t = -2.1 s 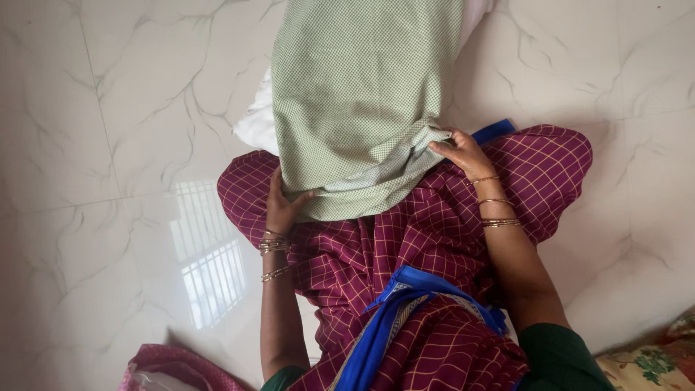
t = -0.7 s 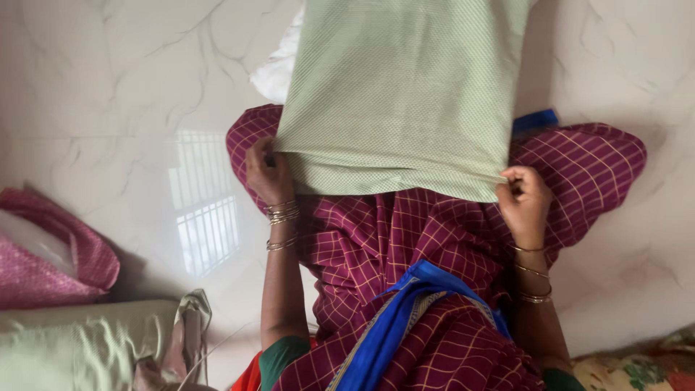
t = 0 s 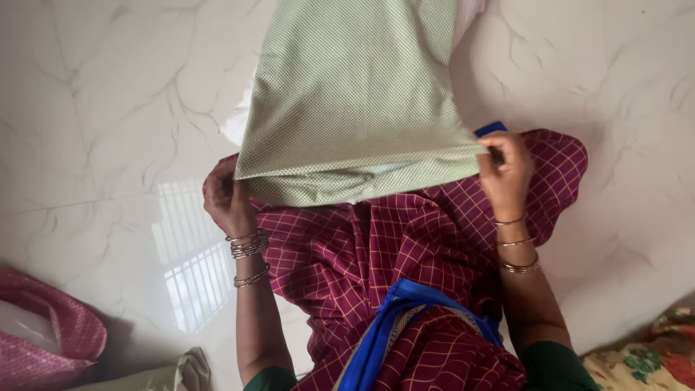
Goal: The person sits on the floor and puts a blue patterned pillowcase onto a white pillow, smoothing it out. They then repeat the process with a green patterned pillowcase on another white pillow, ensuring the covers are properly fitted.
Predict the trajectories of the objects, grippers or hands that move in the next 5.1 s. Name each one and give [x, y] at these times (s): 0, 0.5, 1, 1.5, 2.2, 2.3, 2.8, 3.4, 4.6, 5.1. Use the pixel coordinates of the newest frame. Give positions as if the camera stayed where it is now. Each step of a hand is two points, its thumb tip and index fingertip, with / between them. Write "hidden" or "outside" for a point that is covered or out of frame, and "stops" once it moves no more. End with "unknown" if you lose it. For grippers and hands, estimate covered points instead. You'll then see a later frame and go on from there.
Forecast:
green checked pillowcase: [356, 92] [365, 82] [381, 96] [368, 103] [361, 107] [360, 109] [362, 113] [363, 113] [415, 126] [388, 118]
left hand: [241, 170]/[235, 166] [263, 174]/[260, 169] [261, 187]/[254, 182] [237, 173]/[251, 165] [290, 200]/[267, 181] [291, 203]/[270, 183] [266, 197]/[265, 190] [263, 191]/[257, 184] [337, 246]/[342, 255] [245, 177]/[257, 172]
right hand: [483, 148]/[485, 141] [490, 150]/[496, 143] [525, 161]/[529, 157] [506, 148]/[500, 145] [469, 161]/[479, 148] [459, 163]/[467, 146] [478, 159]/[474, 151] [492, 157]/[491, 150] [557, 149]/[566, 134] [502, 177]/[503, 176]

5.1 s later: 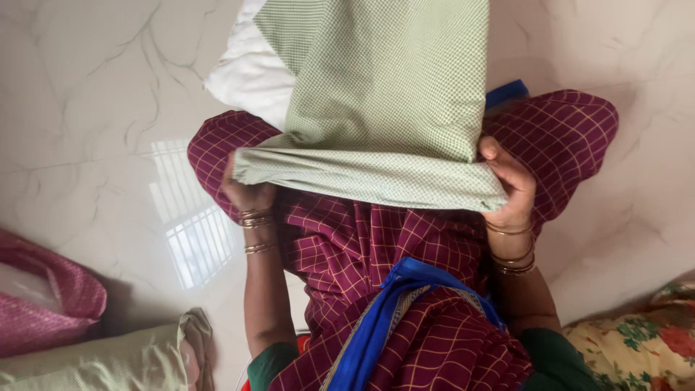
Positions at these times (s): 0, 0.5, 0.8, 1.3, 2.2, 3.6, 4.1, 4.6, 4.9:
green checked pillowcase: [386, 92] [382, 83] [383, 78] [445, 47] outside outside [105, 0] outside [82, 16]
white pillow: [250, 74] [250, 74] [250, 74] [250, 74] [250, 74] outside [403, 27] [322, 49] [279, 70]
left hand: [230, 155]/[244, 150] [310, 188]/[295, 156] [293, 181]/[288, 158] [229, 136]/[240, 129] outside [202, 56]/[203, 53] [214, 49]/[215, 48] [213, 55]/[212, 51] [205, 59]/[206, 56]
right hand: [503, 158]/[504, 158] [534, 135]/[536, 114] [493, 145]/[500, 113] [644, 50]/[636, 42] unknown

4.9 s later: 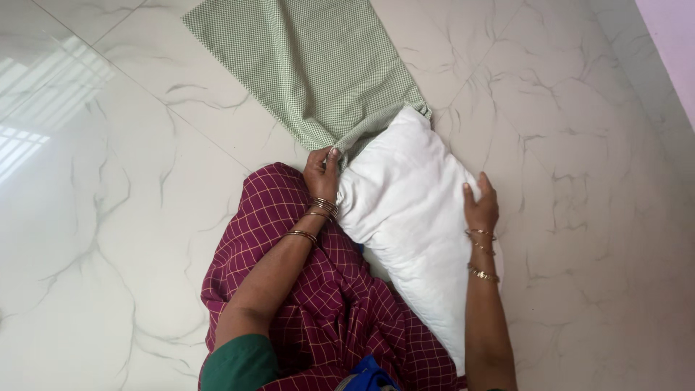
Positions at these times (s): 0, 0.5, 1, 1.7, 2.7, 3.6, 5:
green checked pillowcase: [309, 65] [314, 63] [318, 50] [322, 92] [391, 118] [435, 94] [474, 152]
white pillow: [418, 223] [449, 213] [446, 209] [435, 234] [441, 237] [447, 222] [398, 259]
left hand: [336, 151]/[335, 150] [343, 155]/[342, 154] [361, 172]/[362, 169] [367, 195]/[362, 191] [432, 195]/[436, 189] [409, 124]/[411, 89] [428, 185]/[426, 180]
right hand: [459, 188]/[478, 175] [392, 174]/[393, 158] [367, 163]/[370, 153] [411, 126]/[434, 120] [408, 177]/[419, 178] [496, 184]/[487, 186] [422, 264]/[438, 245]

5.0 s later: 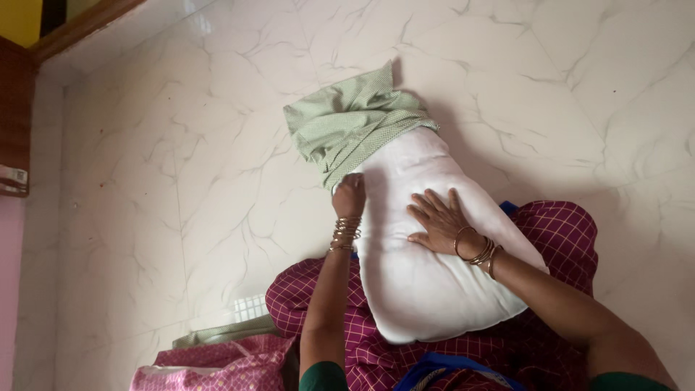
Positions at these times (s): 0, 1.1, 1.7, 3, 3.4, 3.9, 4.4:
green checked pillowcase: [353, 122] [360, 136] [345, 131] [343, 107] [274, 157] [293, 148] [300, 170]
white pillow: [424, 234] [429, 241] [414, 221] [400, 203] [358, 212] [377, 197] [415, 192]
left hand: [363, 177]/[361, 175] [385, 211]/[384, 206] [322, 191]/[323, 188] [367, 230]/[368, 219] [386, 266]/[386, 253] [325, 226]/[318, 222] [368, 254]/[369, 251]
right hand: [409, 236]/[410, 205] [429, 178]/[414, 163] [442, 150]/[437, 147] [367, 145]/[373, 132] [326, 218]/[319, 196] [348, 230]/[344, 203] [351, 219]/[348, 210]

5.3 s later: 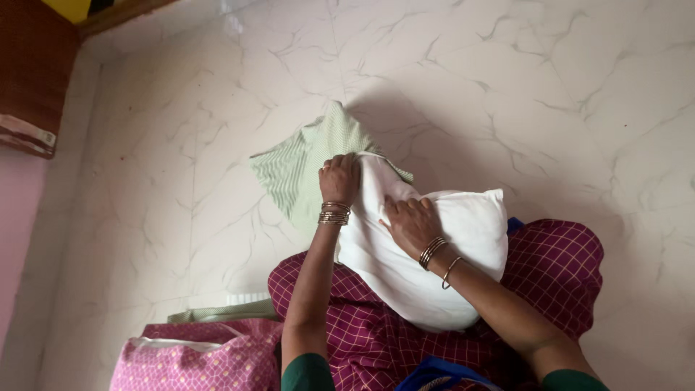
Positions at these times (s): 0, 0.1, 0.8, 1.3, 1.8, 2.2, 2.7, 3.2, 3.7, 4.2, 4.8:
green checked pillowcase: [309, 163] [309, 164] [353, 168] [355, 157] [354, 150] [345, 162] [332, 183] [315, 195] [314, 182] [353, 195] [349, 164]
white pillow: [413, 234] [416, 236] [442, 244] [438, 231] [442, 213] [435, 225] [448, 215] [418, 244] [402, 257] [415, 285] [424, 237]
left hand: [355, 165]/[349, 157] [358, 159]/[354, 153] [408, 207]/[409, 201] [344, 232]/[338, 227] [358, 232]/[342, 219] [370, 237]/[366, 242] [399, 258]/[391, 266] [375, 255]/[367, 255] [366, 185]/[363, 185] [421, 229]/[427, 233] [355, 252]/[348, 244]
right hand: [387, 217]/[388, 197] [389, 222]/[385, 203] [402, 219]/[406, 220] [407, 210]/[416, 179] [386, 234]/[379, 224] [382, 223]/[379, 211] [387, 214]/[388, 206] [420, 199]/[436, 189] [391, 247]/[386, 232] [404, 228]/[410, 222] [408, 264]/[410, 217]

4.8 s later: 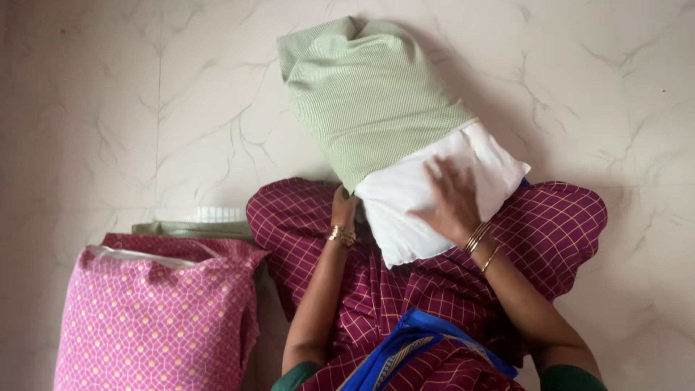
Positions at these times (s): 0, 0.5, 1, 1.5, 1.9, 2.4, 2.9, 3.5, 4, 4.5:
green checked pillowcase: [364, 98] [353, 101] [348, 113] [345, 89] [345, 79] [318, 91] [374, 118] [375, 87] [352, 103] [345, 101]
white pillow: [434, 190] [430, 167] [444, 154] [438, 146] [389, 161] [382, 178] [403, 174] [419, 171] [406, 172] [393, 173]
left hand: [356, 195]/[350, 186] [365, 192]/[362, 195] [382, 215]/[374, 218] [401, 177]/[387, 150] [366, 129]/[355, 114] [354, 120]/[355, 119] [437, 191]/[437, 187] [363, 189]/[351, 193] [337, 221]/[333, 231] [385, 182]/[370, 155]
right hand: [414, 216]/[427, 167] [388, 192]/[375, 178] [372, 186]/[371, 180] [467, 132]/[475, 133] [397, 197]/[394, 176] [378, 216]/[394, 172] [441, 149]/[452, 140] [403, 184]/[397, 181] [364, 159]/[356, 163] [404, 157]/[407, 149]

